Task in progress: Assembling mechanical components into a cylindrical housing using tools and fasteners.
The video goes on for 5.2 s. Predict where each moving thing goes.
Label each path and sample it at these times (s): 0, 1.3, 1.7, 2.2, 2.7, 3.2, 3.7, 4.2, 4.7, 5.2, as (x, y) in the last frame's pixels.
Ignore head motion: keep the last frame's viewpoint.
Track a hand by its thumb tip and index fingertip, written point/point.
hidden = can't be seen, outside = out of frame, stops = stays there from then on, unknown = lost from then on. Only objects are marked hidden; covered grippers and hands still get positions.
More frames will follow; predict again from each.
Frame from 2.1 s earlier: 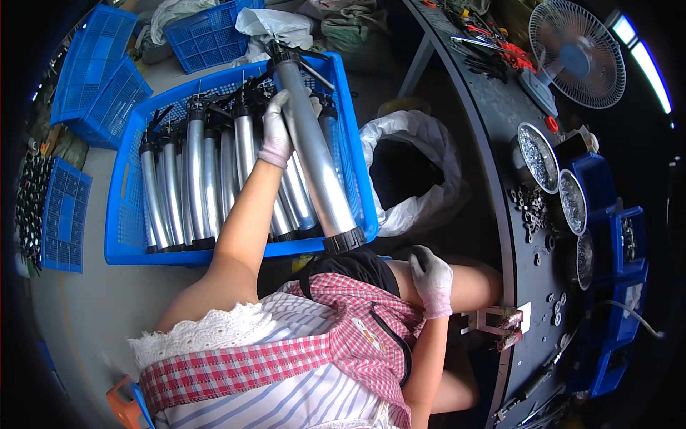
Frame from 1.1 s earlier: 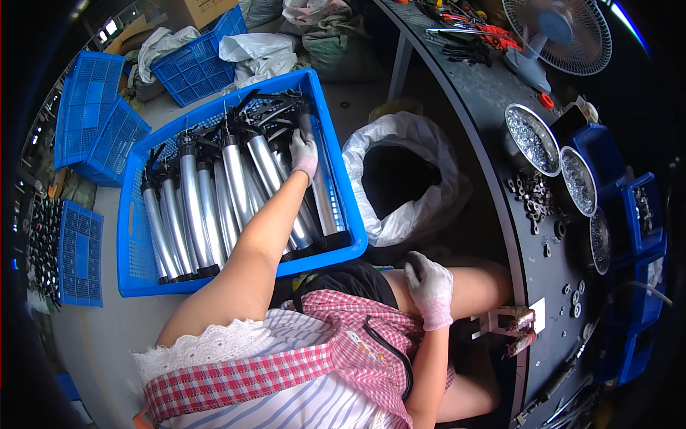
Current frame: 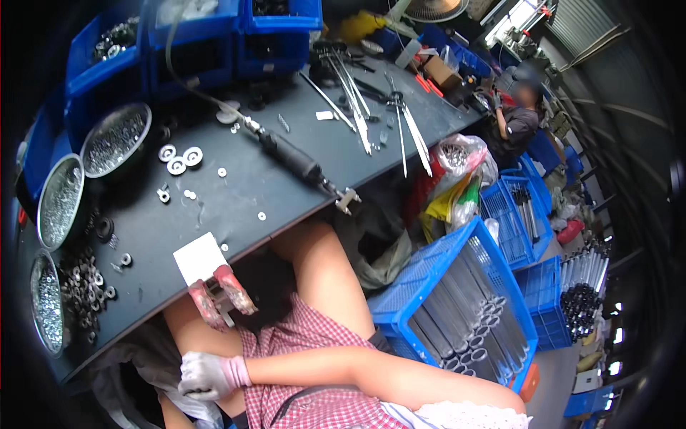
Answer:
black trigger handle frame: hidden (169, 398) (159, 344) (158, 384) (161, 398) (179, 400) (166, 368) (160, 357) (165, 342) (166, 346)
short coil spring: hidden hidden (102, 269) (102, 269) (118, 299) (142, 335) (175, 372) (196, 380) (191, 372) (193, 360)
left hand: (179, 377)/(174, 363) (158, 408)/(114, 399) (192, 371)/(152, 351) (171, 399)/(133, 374) (161, 412)/(148, 395) (176, 413)/(176, 392) (149, 380)/(162, 347) (185, 376)/(172, 344) (195, 364)/(171, 338) (195, 366)/(179, 352)
right hand: (195, 399)/(190, 394) (206, 414)/(195, 399) (202, 364)/(181, 335) (221, 414)/(174, 389) (119, 260)/(108, 253) (116, 223)/(112, 218) (185, 362)/(180, 342) (206, 375)/(200, 354) (202, 359)/(198, 345) (202, 365)/(198, 349)

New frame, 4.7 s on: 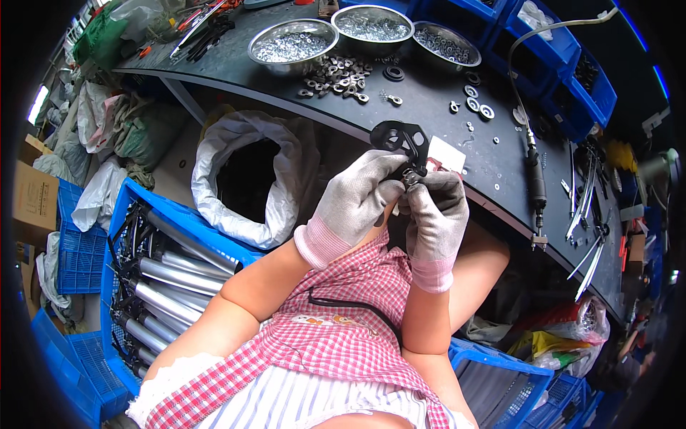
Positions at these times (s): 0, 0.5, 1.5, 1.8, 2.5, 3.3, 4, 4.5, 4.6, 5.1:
black trigger handle frame: (401, 152) (393, 155) (328, 149) (340, 139) (465, 143) (455, 160) (362, 150) (402, 155) (411, 160) (438, 169)
silver release lever plate: hidden hidden (567, 182) (577, 179) (463, 204) (454, 187) (371, 171) (408, 200) (411, 206) (429, 215)
small metal drive plate with hole: (394, 100) (394, 100) (394, 100) (394, 100) (394, 100) (394, 100) (395, 105) (414, 162) (419, 165) (445, 181)
left hand: (402, 183)/(400, 158) (387, 187)/(393, 168) (326, 170)/(334, 159) (336, 162)/(344, 153) (448, 174)/(457, 159) (444, 195)/(457, 173) (367, 192)/(358, 153) (388, 217)/(409, 172) (393, 218)/(416, 169) (406, 224)/(448, 177)
right hand: (411, 187)/(419, 181) (400, 191)/(410, 183) (568, 187)/(568, 179) (580, 178)/(583, 170) (477, 210)/(508, 154) (457, 191)/(515, 168) (400, 110)/(408, 101) (425, 173)/(426, 162) (430, 183)/(430, 173) (446, 194)/(449, 188)

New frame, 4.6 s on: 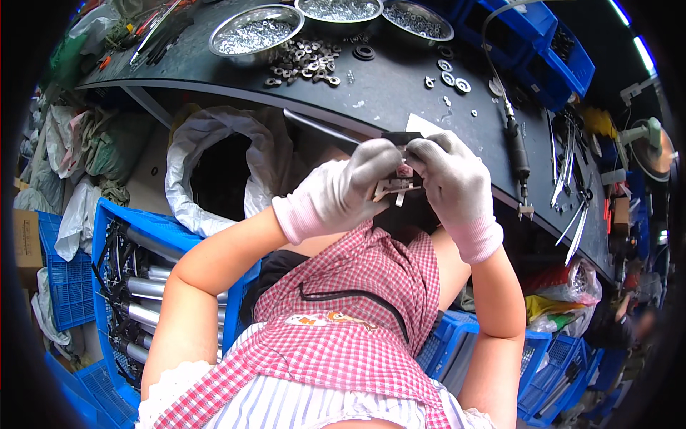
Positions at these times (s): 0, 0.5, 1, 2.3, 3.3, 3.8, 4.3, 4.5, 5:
black trigger handle frame: (392, 143) (421, 149) (436, 157) (297, 126) (303, 118) (380, 57) (452, 204) (445, 205) (449, 220)
silver release lever plate: (397, 190) (415, 198) (436, 201) (298, 143) (310, 134) (357, 80) (419, 175) (414, 178) (422, 198)
small metal drive plate with hole: (404, 149) (431, 163) (456, 176) hidden hidden hidden (471, 194) (462, 196) (469, 214)
long steel rod: hidden hidden hidden (568, 240) (607, 250) (592, 252) (553, 249) (536, 255) (528, 258)
left hand: (378, 203)/(400, 153) (392, 208)/(434, 158) (407, 204)/(455, 166) (288, 154)/(291, 112) (295, 147)/(303, 103) (355, 124)/(352, 46) (391, 190)/(457, 169) (381, 192)/(451, 174) (392, 205)/(463, 193)
right hand: (414, 165)/(414, 155) (431, 175)/(433, 168) (468, 182)/(470, 172) (571, 242)/(563, 243) (583, 262)/(578, 254) (605, 273)/(596, 257) (587, 273)/(574, 265) (578, 272)/(562, 268) (568, 281)/(551, 268)

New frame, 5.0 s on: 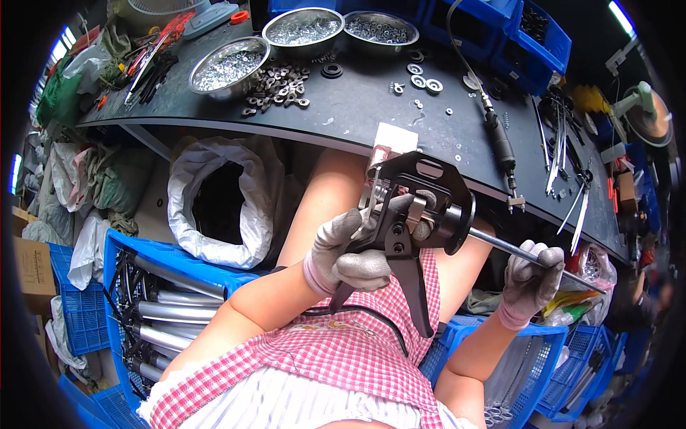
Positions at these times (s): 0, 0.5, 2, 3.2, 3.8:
black trigger handle frame: (405, 220) (410, 229) (410, 236) (411, 248) (389, 242)
silver release lever plate: (374, 201) (392, 198) (395, 206) (399, 220) (361, 221)
small metal drive plate with hole: (417, 210) (424, 220) (422, 229) (423, 243) (395, 252)
long steel rod: (514, 250) (504, 276) (495, 269) (484, 283) (476, 276)
left hand: (343, 211)/(420, 190) (361, 204)/(418, 202) (378, 214)/(424, 226) (382, 220)/(421, 244) (354, 211)/(401, 226)
right hand: (563, 269)/(542, 257) (539, 309)/(516, 299) (534, 283)/(520, 295) (511, 286)/(496, 302) (470, 322)/(456, 305)

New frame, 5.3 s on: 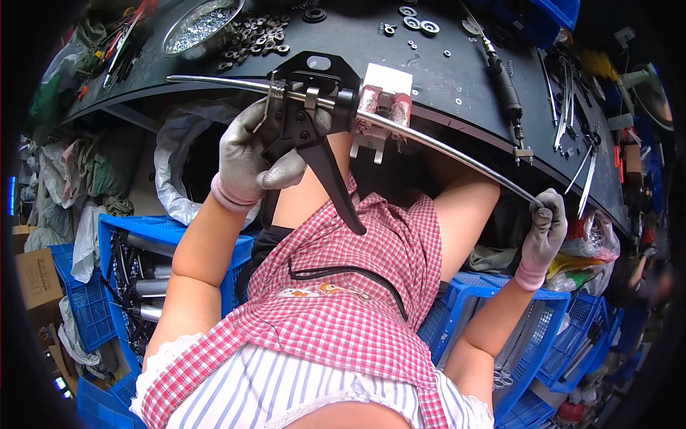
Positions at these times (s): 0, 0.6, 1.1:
black trigger handle frame: (308, 120) (331, 142) (341, 145)
silver release lever plate: (266, 107) (290, 127) (308, 129)
small metal drive plate with hole: (311, 100) (339, 128) (350, 131)
long steel rod: (381, 121) (365, 136) (377, 137)
left hand: (261, 111)/(305, 91) (279, 116)/(340, 121) (300, 121)/(362, 135)
right hand: (541, 211)/(533, 206) (527, 201)/(517, 202) (541, 200)/(522, 199)

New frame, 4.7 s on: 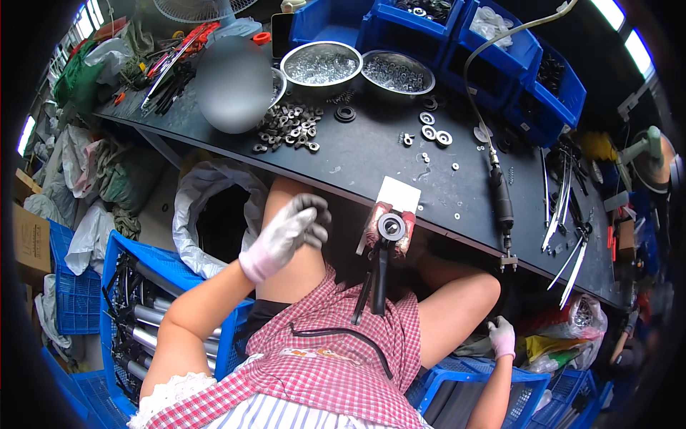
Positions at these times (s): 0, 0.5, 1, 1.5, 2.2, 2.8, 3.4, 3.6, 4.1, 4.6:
black ribbed end cap: hidden (484, 346) (479, 345) (478, 346) (476, 271) (424, 287) (421, 296) (422, 299) (417, 281) (469, 213)
long coil spring: hidden hidden hidden (367, 103) (385, 117) (377, 125) stops
steel coil spring: hidden hidden hidden hidden hidden hidden (372, 112) (395, 118) hidden hidden
left hand: (308, 208)/(321, 204) (342, 109)/(346, 105) (342, 108)/(353, 100) (356, 114)/(385, 95) (369, 121)/(392, 94) (368, 133)/(380, 116) (363, 116)/(373, 104) (390, 128)/(404, 99) (390, 244)/(397, 233) (395, 243)/(394, 233)
right hand: (490, 324)/(495, 323) (479, 351)/(484, 351) (475, 350)/(478, 349) (475, 348)/(478, 349) (497, 277)/(485, 272) (438, 288)/(427, 287) (435, 297)/(425, 296) (436, 301)/(427, 299) (426, 287)/(419, 285) (466, 215)/(478, 199)

